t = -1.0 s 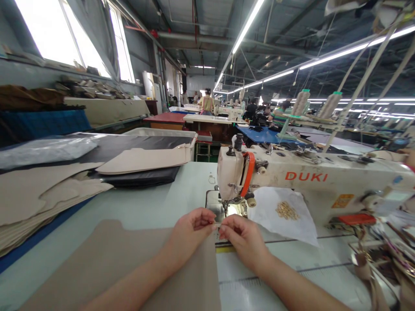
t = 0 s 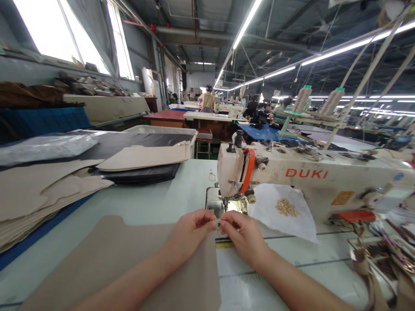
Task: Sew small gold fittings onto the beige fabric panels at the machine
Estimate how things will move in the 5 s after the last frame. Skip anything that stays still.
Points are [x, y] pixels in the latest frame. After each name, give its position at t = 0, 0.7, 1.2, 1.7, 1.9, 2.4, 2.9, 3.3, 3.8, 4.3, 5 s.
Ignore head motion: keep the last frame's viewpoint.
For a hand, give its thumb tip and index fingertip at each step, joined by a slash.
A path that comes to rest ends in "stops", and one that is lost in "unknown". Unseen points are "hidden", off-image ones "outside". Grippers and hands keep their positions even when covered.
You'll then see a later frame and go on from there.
beige fabric panel: [136, 258] [143, 266] [148, 260] [151, 260] [152, 259] [152, 258] [153, 253] [155, 248] [159, 245] [158, 245] [149, 252]
small beige fabric tab: [219, 225] [220, 224] [220, 218] stops
left hand: [218, 223]/[218, 227] [213, 235]/[218, 213] [215, 226]/[220, 232] [216, 225]/[219, 233] [216, 226]/[218, 233] [216, 224]/[217, 232] [218, 226]/[217, 233] [219, 225]/[217, 232] [222, 224]/[221, 230] [222, 225]/[220, 232] [219, 229]/[226, 230]
right hand: [223, 223]/[221, 231] [221, 227]/[224, 230] [221, 226]/[223, 230] [231, 234]/[232, 239] [232, 257]/[232, 259] [228, 260]/[223, 256] [223, 258]/[223, 257] [222, 255]/[223, 256] [222, 255]/[223, 256] [222, 253]/[222, 255] [223, 239]/[223, 241]

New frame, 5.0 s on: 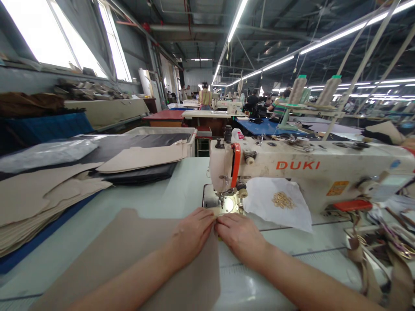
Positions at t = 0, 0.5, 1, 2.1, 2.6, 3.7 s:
beige fabric panel: [144, 248] [160, 238] [165, 227] [163, 230] [165, 230] [164, 226]
small beige fabric tab: [215, 213] [222, 207] stops
left hand: [213, 224]/[221, 225] [219, 214]/[225, 216] [220, 207]/[225, 209] stops
right hand: [218, 234]/[218, 235] [226, 226]/[226, 225] [227, 219]/[224, 218] [225, 225]/[225, 226] [225, 225]/[225, 227] [226, 221]/[224, 222]

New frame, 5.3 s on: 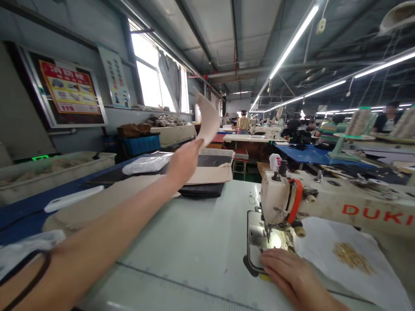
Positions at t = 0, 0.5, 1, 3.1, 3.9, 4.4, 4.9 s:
beige fabric panel: [207, 119] [202, 173] stops
beige fabric panel: [110, 195] [110, 195] [114, 198] [211, 259] [192, 269] [181, 275] [194, 255]
small beige fabric tab: hidden hidden hidden hidden outside [230, 240] [240, 228]
left hand: [197, 152]/[200, 144] [213, 185]/[208, 177] [153, 208]/[147, 200] unknown
right hand: [270, 271]/[262, 265] [266, 270]/[262, 267] [270, 273]/[263, 273] outside/[221, 308] unknown

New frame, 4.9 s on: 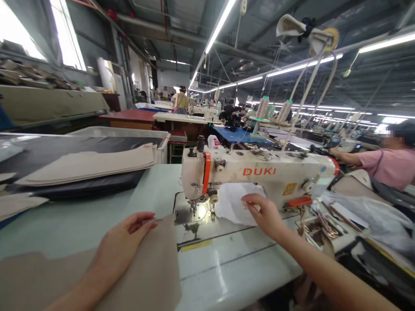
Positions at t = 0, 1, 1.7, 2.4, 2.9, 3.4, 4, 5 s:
small gold ring fitting: hidden hidden [220, 220] [186, 228] [180, 231] [175, 229] [178, 230] [175, 235]
small beige fabric tab: [158, 220] [172, 217] [178, 227] [178, 229] [177, 233] [172, 230] [176, 233] [175, 239]
left hand: [152, 221]/[153, 219] [170, 215]/[168, 216] [176, 228]/[176, 227] [178, 230]/[176, 229] [177, 237]/[175, 235] [174, 230]/[171, 230] [179, 230]/[179, 226] [172, 238]/[173, 238]

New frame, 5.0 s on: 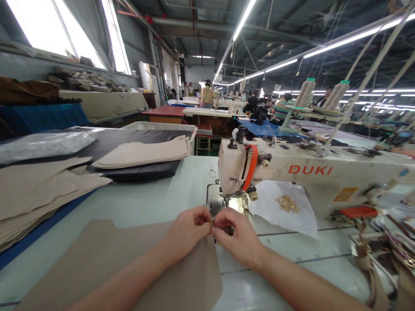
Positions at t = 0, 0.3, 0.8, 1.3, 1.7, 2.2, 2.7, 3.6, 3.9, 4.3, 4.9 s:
beige fabric panel: [131, 257] [131, 257] [131, 257] [131, 257] [131, 257] [131, 257] [131, 257] [149, 265] [152, 263] [152, 259] [157, 254]
small gold ring fitting: [212, 225] [214, 223] [212, 224] [214, 217] [217, 216] [214, 219] [206, 220] hidden hidden hidden hidden
small beige fabric tab: [212, 228] [215, 225] [214, 226] [218, 219] [219, 220] [216, 223] [216, 221] [223, 215] stops
left hand: [208, 227]/[209, 227] [212, 224]/[210, 224] [213, 229]/[210, 227] [218, 221]/[212, 221] [218, 221]/[211, 218] [214, 223]/[209, 222] [203, 225]/[206, 214] [217, 224]/[221, 229] [220, 223]/[222, 231] stops
right hand: [216, 232]/[216, 231] [220, 224]/[221, 230] [219, 223]/[221, 228] [223, 219]/[225, 226] [221, 218]/[221, 226] [217, 224]/[218, 223] [224, 223]/[221, 228] [225, 225]/[227, 226] [227, 225]/[228, 227] [237, 232]/[235, 235] [231, 245]/[229, 245]

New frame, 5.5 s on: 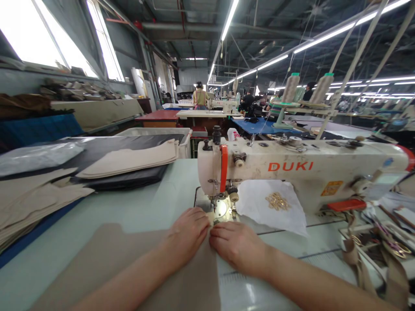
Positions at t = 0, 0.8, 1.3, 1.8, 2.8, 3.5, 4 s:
beige fabric panel: [133, 258] [138, 256] [140, 254] [143, 251] [132, 262] [134, 262] [151, 232]
small beige fabric tab: [210, 217] [211, 219] [212, 218] [213, 217] [211, 219] [213, 215] [214, 207]
left hand: [208, 226]/[208, 234] [209, 225]/[211, 230] [210, 223]/[211, 231] [211, 223]/[211, 230] [208, 224]/[211, 230] [209, 224]/[216, 227] [212, 211]/[216, 213]
right hand: [214, 248]/[212, 250] [214, 251]/[214, 254] [214, 250]/[215, 253] [213, 252]/[216, 253] [215, 243]/[212, 245] [216, 241]/[217, 241] [216, 225]/[217, 227]

